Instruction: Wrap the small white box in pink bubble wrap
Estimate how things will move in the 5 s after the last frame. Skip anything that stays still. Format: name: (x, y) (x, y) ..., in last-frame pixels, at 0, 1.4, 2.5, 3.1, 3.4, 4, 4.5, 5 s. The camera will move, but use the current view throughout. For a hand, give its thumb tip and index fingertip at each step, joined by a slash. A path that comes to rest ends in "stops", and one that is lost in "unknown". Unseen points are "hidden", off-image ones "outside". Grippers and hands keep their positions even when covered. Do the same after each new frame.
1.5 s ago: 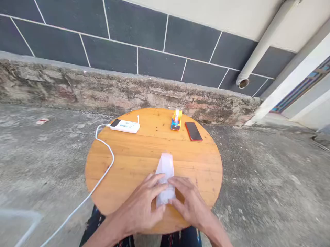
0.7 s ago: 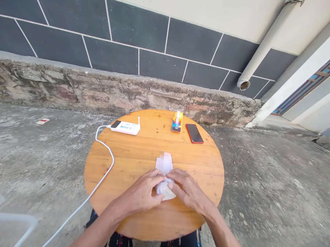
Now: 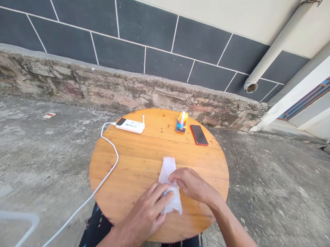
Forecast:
small white box in pink bubble wrap: (170, 189) (170, 182) (168, 174) (169, 171) (168, 171) (167, 176) stops
left hand: (158, 207)/(175, 196) (167, 187)/(167, 190) (166, 169)/(169, 174) (163, 161)/(160, 172) (158, 162)/(163, 163) (162, 182)/(167, 169) stops
right hand: (177, 178)/(169, 184) (172, 200)/(168, 179) (170, 179)/(168, 172) (169, 169)/(170, 163) (170, 167)/(168, 167) (168, 171)/(166, 171) (175, 169)/(171, 164) (180, 166)/(175, 163)

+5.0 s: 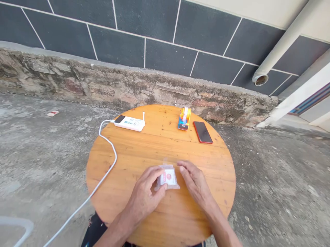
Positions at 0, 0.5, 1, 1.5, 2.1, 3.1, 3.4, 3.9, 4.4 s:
right hand: (181, 167)/(176, 164) (172, 159)/(173, 167) (173, 162)/(174, 169) (178, 164)/(174, 168) (174, 162)/(171, 163) (166, 161)/(167, 165) (168, 161)/(168, 167) (169, 162)/(167, 167) (170, 158)/(168, 164)

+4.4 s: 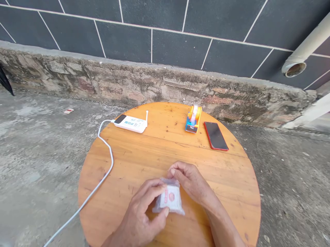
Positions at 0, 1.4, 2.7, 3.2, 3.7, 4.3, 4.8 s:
small white box in pink bubble wrap: (170, 197) (170, 198) (171, 198) (170, 200) (170, 200) (167, 192) (172, 181)
left hand: (159, 206)/(168, 191) (160, 203)/(169, 188) (161, 203)/(169, 185) (158, 211)/(160, 178) (158, 210)/(162, 175) (157, 202)/(160, 172) (162, 192)/(162, 164)
right hand: (172, 170)/(170, 178) (175, 183)/(172, 192) (185, 170)/(179, 173) (187, 162)/(182, 162) (187, 167)/(184, 163) (178, 219)/(181, 169) (175, 195)/(179, 164)

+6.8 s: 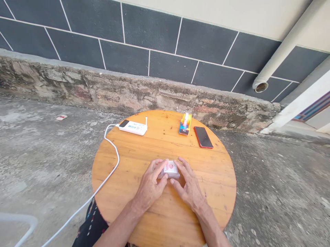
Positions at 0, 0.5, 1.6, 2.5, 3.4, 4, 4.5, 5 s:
left hand: (164, 174)/(170, 160) (164, 175)/(169, 160) (159, 177)/(163, 158) (159, 177)/(161, 157) (161, 178)/(160, 157) (155, 177)/(159, 164) (159, 175)/(166, 172) (157, 174)/(160, 159)
right hand: (173, 180)/(175, 162) (172, 181)/(173, 163) (175, 180)/(182, 159) (177, 179)/(179, 160) (176, 180)/(179, 160) (185, 177)/(185, 167) (179, 178)/(175, 178) (179, 179)/(181, 162)

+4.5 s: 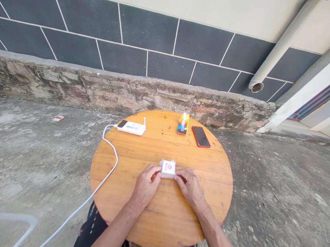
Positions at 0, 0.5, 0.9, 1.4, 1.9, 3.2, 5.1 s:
left hand: (157, 174)/(164, 171) (155, 173)/(158, 159) (157, 173)/(160, 159) (155, 174)/(156, 160) (168, 198)/(173, 205) (167, 196)/(172, 202) (151, 168)/(153, 172)
right hand: (176, 176)/(173, 177) (177, 178)/(179, 160) (176, 177)/(175, 161) (185, 179)/(182, 169) (179, 196)/(178, 201) (175, 197)/(172, 201) (163, 206)/(157, 200)

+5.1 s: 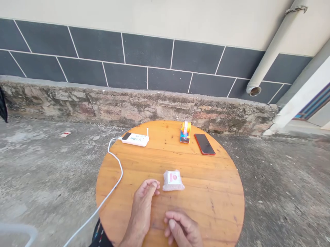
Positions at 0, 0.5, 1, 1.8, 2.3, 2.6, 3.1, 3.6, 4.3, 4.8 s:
left hand: (157, 181)/(158, 184) (157, 186)/(158, 190) (153, 186)/(155, 185) (163, 188)/(167, 171) (162, 189)/(166, 171) (163, 188)/(169, 173) (163, 191)/(167, 171) (168, 192)/(169, 170) (166, 192)/(169, 172) (163, 193)/(169, 172)

